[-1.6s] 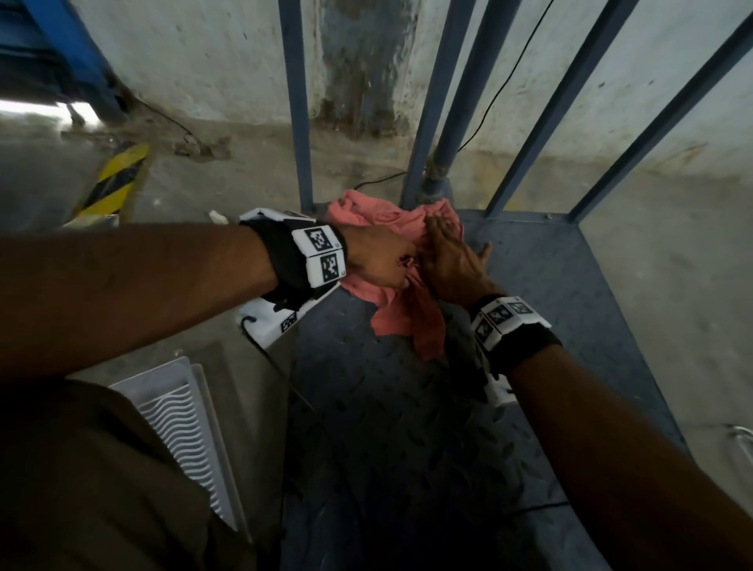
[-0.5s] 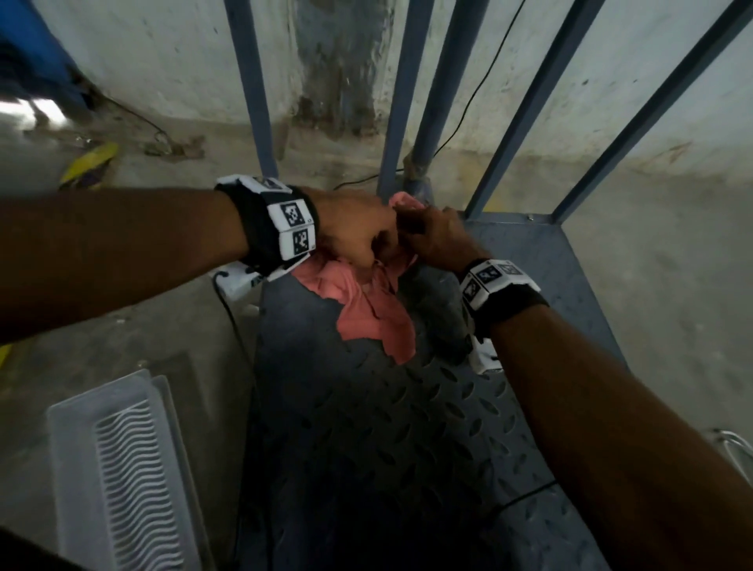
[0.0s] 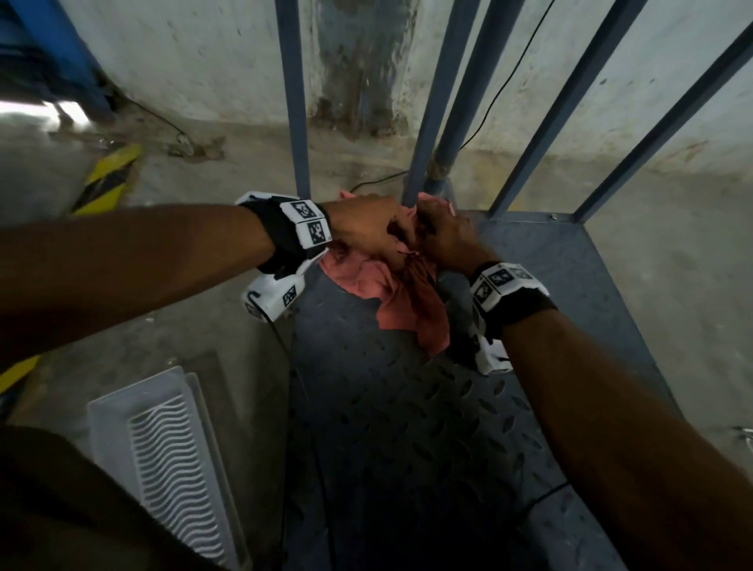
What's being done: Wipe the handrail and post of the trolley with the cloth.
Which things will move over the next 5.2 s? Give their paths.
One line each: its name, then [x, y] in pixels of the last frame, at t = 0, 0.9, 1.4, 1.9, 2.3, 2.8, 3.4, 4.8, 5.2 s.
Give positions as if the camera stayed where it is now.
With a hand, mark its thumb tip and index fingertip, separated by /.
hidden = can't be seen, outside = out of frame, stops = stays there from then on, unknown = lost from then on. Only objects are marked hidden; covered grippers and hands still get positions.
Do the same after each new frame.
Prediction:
pink cloth: [391, 273] [395, 272] [420, 274] [434, 263] [427, 267] [395, 275] [396, 270] stops
left hand: [403, 269]/[415, 249] [406, 266]/[416, 249] [431, 282]/[438, 265] [438, 266]/[432, 258] [441, 272]/[431, 253] [406, 277]/[406, 258] [404, 263]/[405, 245] [410, 263]/[401, 240] [408, 268]/[405, 244]
right hand: [415, 232]/[417, 203] [414, 226]/[415, 209] [454, 246]/[459, 224] [440, 211]/[441, 218] [444, 229]/[457, 239] [400, 246]/[418, 229] [396, 233]/[416, 211] [421, 230]/[419, 217] [413, 232]/[417, 216]

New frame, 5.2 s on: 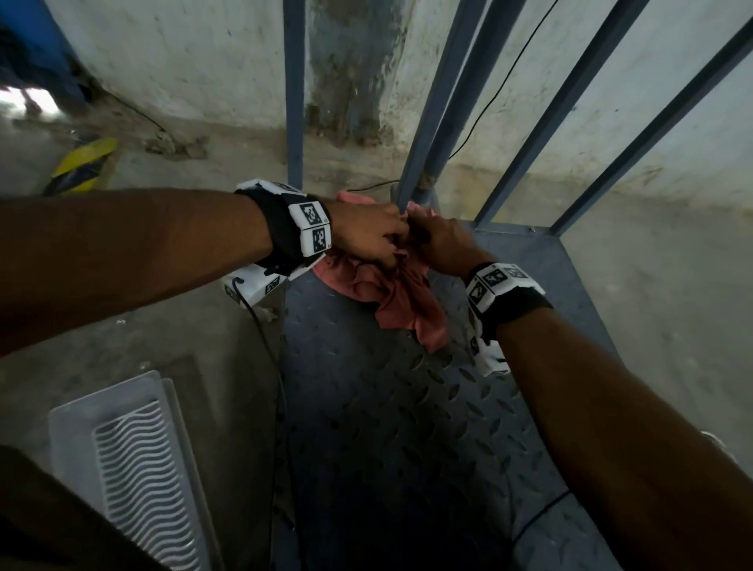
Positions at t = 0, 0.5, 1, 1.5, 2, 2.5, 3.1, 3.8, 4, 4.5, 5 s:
pink cloth: [388, 276] [403, 272] [408, 269] [422, 267] [465, 275] [479, 275] [478, 271] [479, 268] [478, 266] [485, 268] [490, 271]
left hand: [399, 273]/[394, 249] [414, 279]/[412, 251] [419, 266]/[420, 243] [434, 258]/[440, 233] [464, 279]/[464, 272] [492, 266]/[490, 263] [492, 258]/[478, 260] [494, 259]/[487, 259] [496, 263]/[488, 262] [503, 271]/[506, 264] [504, 268]/[506, 251]
right hand: [402, 239]/[405, 223] [437, 244]/[433, 231] [428, 240]/[425, 218] [435, 233]/[447, 212] [490, 256]/[499, 236] [486, 236]/[491, 230] [491, 233]/[491, 228] [480, 233]/[485, 227] [493, 231]/[492, 219] [509, 253]/[500, 239] [499, 244]/[515, 213]

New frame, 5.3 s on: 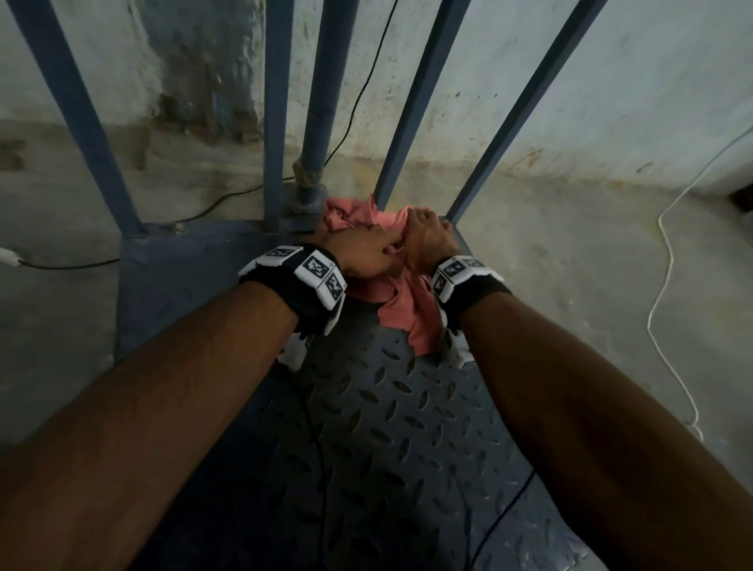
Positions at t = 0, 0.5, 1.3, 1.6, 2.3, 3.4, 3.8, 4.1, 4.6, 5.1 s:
pink cloth: [388, 271] [387, 272] [415, 267] [418, 267] [410, 269] [405, 261] [405, 264] [406, 264] [405, 265] [386, 290]
left hand: [401, 268]/[402, 250] [401, 272]/[410, 248] [440, 267]/[433, 238] [428, 267]/[426, 260] [423, 258]/[426, 250] [380, 264]/[391, 252] [370, 268]/[385, 248] [370, 270]/[390, 242] [372, 269]/[401, 242] [346, 280]/[369, 267]
right hand: [384, 243]/[413, 211] [405, 243]/[398, 220] [420, 238]/[418, 222] [425, 240]/[431, 217] [427, 243]/[436, 224] [438, 235]/[429, 219] [432, 236]/[421, 213] [430, 234]/[420, 210] [421, 237]/[426, 212] [421, 262]/[410, 247]

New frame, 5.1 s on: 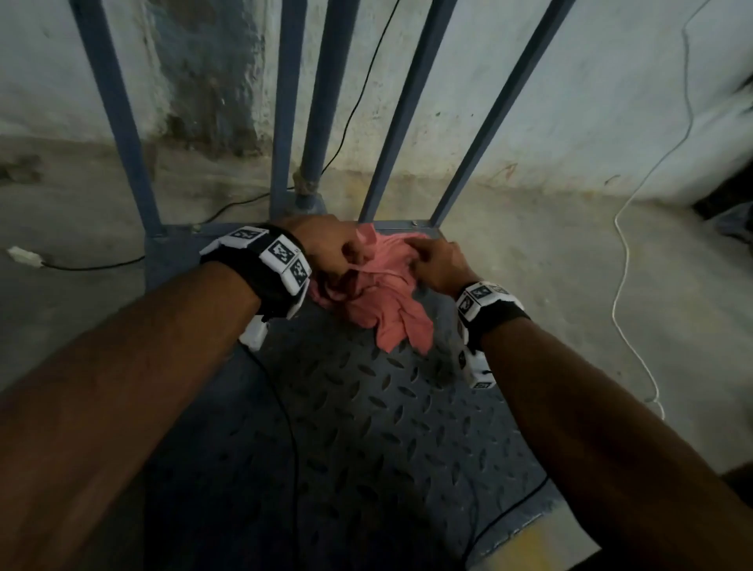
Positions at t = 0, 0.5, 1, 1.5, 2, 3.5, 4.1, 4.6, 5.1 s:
pink cloth: [379, 283] [310, 280] [250, 290] [252, 255] [279, 166] hidden hidden outside outside
left hand: [344, 271]/[364, 261] [294, 275]/[293, 273] [225, 241]/[221, 208] [253, 222]/[253, 197] [267, 141]/[260, 101] unknown
right hand: [409, 257]/[399, 245] [325, 248]/[345, 260] [289, 196]/[297, 208] [271, 225]/[268, 200] [305, 121]/[302, 121] outside outside outside outside

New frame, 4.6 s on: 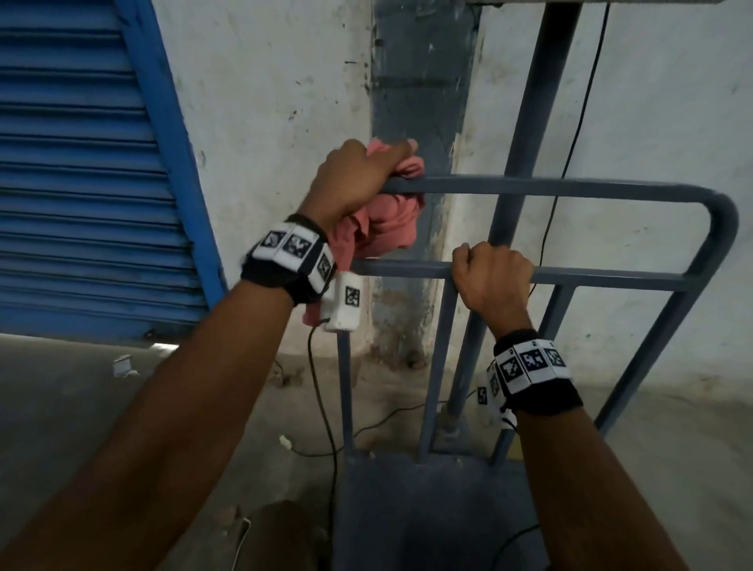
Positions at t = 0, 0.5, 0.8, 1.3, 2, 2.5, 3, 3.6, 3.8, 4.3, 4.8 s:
pink cloth: [379, 217] [373, 221] [358, 250] [394, 202] [436, 237] [449, 230] [445, 236] [534, 239] [530, 237] [508, 228] [547, 240]
left hand: [417, 138]/[389, 170] [396, 139]/[390, 174] [348, 175]/[371, 204] [492, 138]/[454, 182] [395, 210]/[412, 187] [392, 223]/[388, 215] [430, 205]/[418, 191] [482, 206]/[469, 199] [536, 232]/[506, 158] [487, 223]/[487, 184] [513, 208]/[498, 188]
right hand: [468, 253]/[476, 275] [465, 245]/[478, 274] [462, 253]/[473, 266] [473, 269]/[476, 269] [412, 183]/[438, 179] [403, 198]/[420, 205] [431, 202]/[453, 183] [490, 208]/[509, 194] [531, 198]/[510, 189] [500, 206]/[505, 201] [533, 206]/[549, 202]

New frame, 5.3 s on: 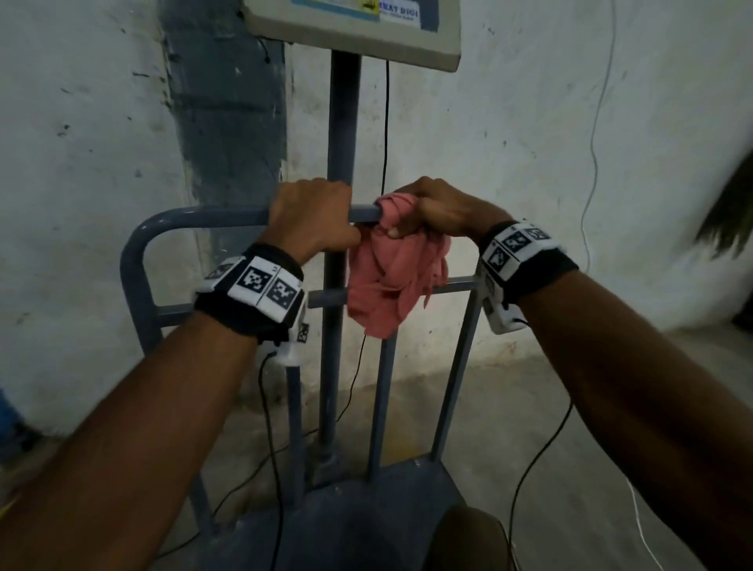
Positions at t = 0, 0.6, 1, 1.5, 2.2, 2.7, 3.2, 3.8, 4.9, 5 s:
pink cloth: [395, 261] [458, 263] [458, 265] [461, 252] [463, 252] [420, 251] [391, 252] [169, 272] [136, 354] [161, 377]
left hand: [357, 228]/[340, 216] [358, 218]/[343, 213] [361, 218]/[344, 213] [360, 217]/[342, 212] [358, 216]/[339, 214] [361, 215]/[343, 215] [280, 231]/[258, 228] [152, 190]/[156, 158] [152, 384]/[118, 363] [160, 414]/[138, 394]
right hand: [387, 232]/[381, 218] [476, 236]/[455, 219] [478, 241]/[466, 239] [473, 247]/[489, 248] [469, 232]/[480, 229] [394, 215]/[397, 220] [383, 220]/[394, 219] [135, 202]/[136, 186] [243, 305]/[257, 283] [251, 334]/[257, 323]

